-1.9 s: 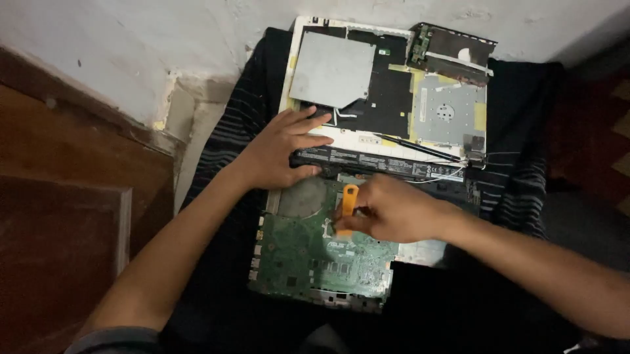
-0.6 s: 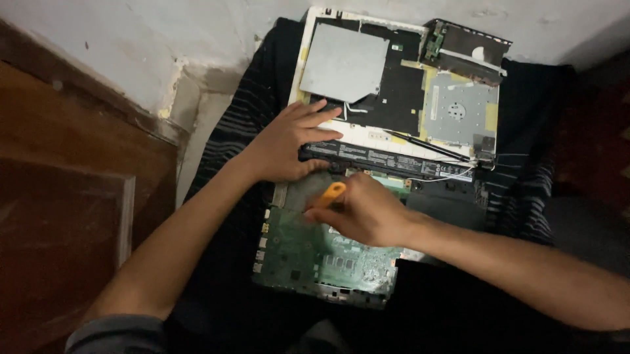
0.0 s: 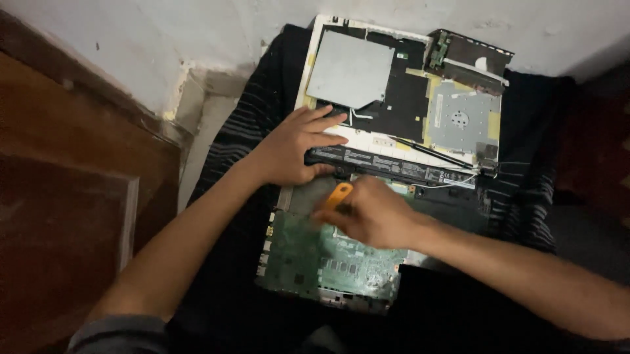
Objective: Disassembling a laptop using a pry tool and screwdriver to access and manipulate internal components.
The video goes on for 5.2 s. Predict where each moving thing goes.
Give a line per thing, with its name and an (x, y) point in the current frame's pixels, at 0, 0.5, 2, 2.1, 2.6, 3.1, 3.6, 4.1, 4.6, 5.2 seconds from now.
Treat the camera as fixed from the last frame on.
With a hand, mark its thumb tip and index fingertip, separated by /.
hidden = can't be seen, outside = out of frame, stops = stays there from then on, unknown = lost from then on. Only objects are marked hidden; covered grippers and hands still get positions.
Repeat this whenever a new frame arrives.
orange-handled brush: (331, 204) (338, 199) (327, 231) (333, 218) (340, 220) (356, 214) (367, 205) (377, 223) (382, 214) (380, 226)
right hand: (313, 224)/(334, 235) (319, 216)/(342, 231) (317, 252)/(331, 260) (317, 237)/(329, 240) (324, 245)/(339, 254) (349, 231)/(346, 235) (360, 222)/(354, 230) (375, 238)/(375, 242) (378, 231)/(369, 235) (379, 246)/(372, 251)

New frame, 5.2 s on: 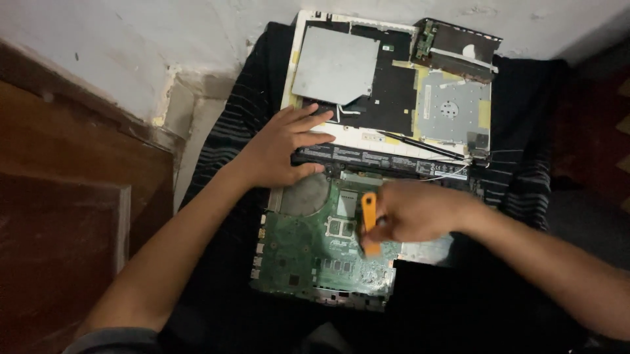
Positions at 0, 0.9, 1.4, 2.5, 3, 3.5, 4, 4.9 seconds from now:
orange-handled brush: (370, 223) (384, 220) (388, 191) (397, 183) (383, 207) (371, 214) (367, 202) (372, 253)
right hand: (369, 243)/(363, 248) (379, 242)/(376, 244) (378, 207)/(377, 212) (384, 196)/(394, 202) (376, 222)/(374, 230) (363, 229)/(360, 231) (356, 213)/(356, 219) (376, 267)/(371, 270)

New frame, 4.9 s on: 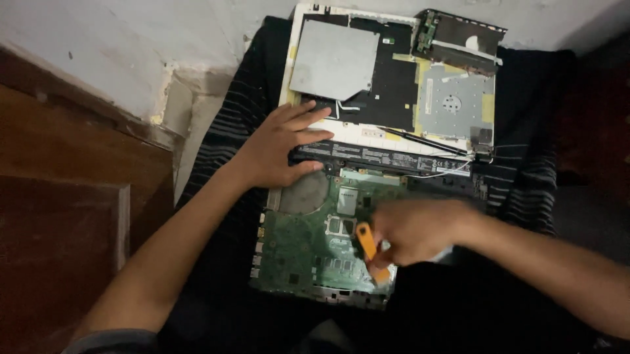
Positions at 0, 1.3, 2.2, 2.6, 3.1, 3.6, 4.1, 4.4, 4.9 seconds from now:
orange-handled brush: (372, 252) (353, 234) (340, 248) (327, 230) (315, 241) (304, 243) (318, 207) (329, 209) (346, 195)
right hand: (377, 266)/(372, 270) (342, 257)/(361, 254) (327, 273)/(341, 268) (313, 253)/(332, 263) (303, 264)/(318, 267) (293, 264)/(297, 268) (305, 231)/(306, 232) (320, 231)/(321, 235) (338, 212)/(341, 223)

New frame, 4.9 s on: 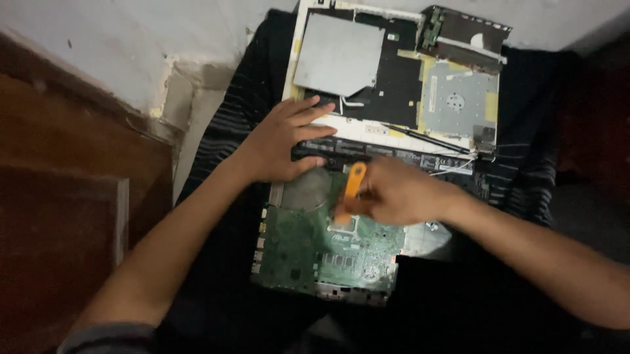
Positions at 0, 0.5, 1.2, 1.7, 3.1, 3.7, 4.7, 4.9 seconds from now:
orange-handled brush: (349, 192) (356, 193) (365, 211) (368, 190) (376, 193) (380, 201) (386, 198) (384, 184)
right hand: (341, 209)/(344, 220) (346, 210)/(342, 216) (365, 228)/(356, 230) (365, 209)/(358, 212) (372, 207)/(364, 211) (387, 214)/(380, 217) (381, 216)/(385, 219) (377, 200)/(370, 205)

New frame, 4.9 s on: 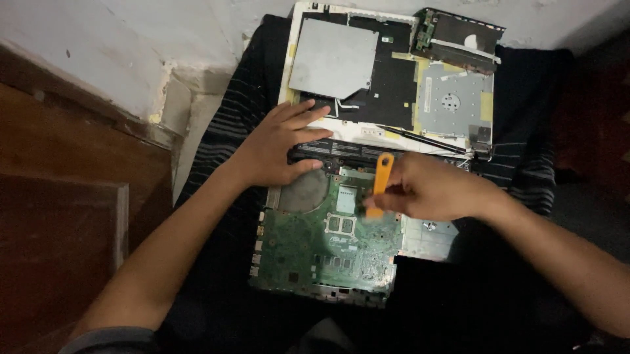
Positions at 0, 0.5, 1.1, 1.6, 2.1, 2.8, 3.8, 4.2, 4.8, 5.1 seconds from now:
orange-handled brush: (380, 185) (368, 175) (375, 151) (378, 144) (381, 140) (377, 147) (388, 150) (391, 158) (425, 163) (415, 157)
left hand: (322, 165)/(331, 136) (322, 165)/(332, 135) (321, 166)/(330, 136) (319, 161)/(325, 138) (319, 155)/(318, 144) (318, 169)/(312, 147) (300, 160)/(306, 138) stops
right hand: (374, 201)/(367, 206) (362, 193)/(350, 180) (372, 162)/(366, 159) (370, 151)/(368, 148) (370, 150)/(367, 147) (367, 167)/(363, 149) (396, 174)/(374, 148) (393, 176)/(375, 157) (388, 168)/(388, 157) (387, 158)/(388, 152)

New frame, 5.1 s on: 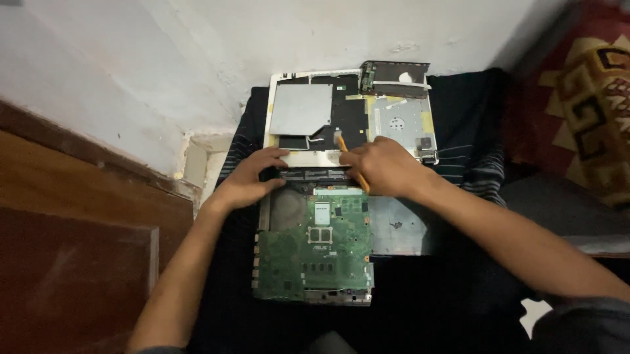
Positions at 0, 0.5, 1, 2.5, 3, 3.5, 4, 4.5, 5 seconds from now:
orange-handled brush: (353, 164) (362, 144) (389, 120) (377, 125) stops
silver optical drive: (301, 109) (301, 109) (301, 109) (302, 104) (298, 106) (321, 107) (311, 83) (317, 214) (312, 228)
black tweezers: (374, 153) (374, 153) (374, 153) (360, 130) (381, 109) (391, 108) (410, 102) (403, 104) (346, 139)
left hand: (284, 183)/(288, 168) (286, 182)/(287, 168) (288, 182)/(288, 167) (326, 120)/(283, 80) (284, 105)/(256, 82) (346, 106)/(296, 77) (341, 96)/(295, 61) (318, 261)/(334, 191) (313, 269)/(339, 212)
right hand: (351, 174)/(351, 169) (366, 151)/(368, 143) (394, 128)/(396, 121) (375, 148)/(362, 134) (375, 128)/(370, 117) (380, 125)/(375, 115) (382, 119)/(379, 110) (390, 119)/(385, 108) (372, 155)/(365, 142)

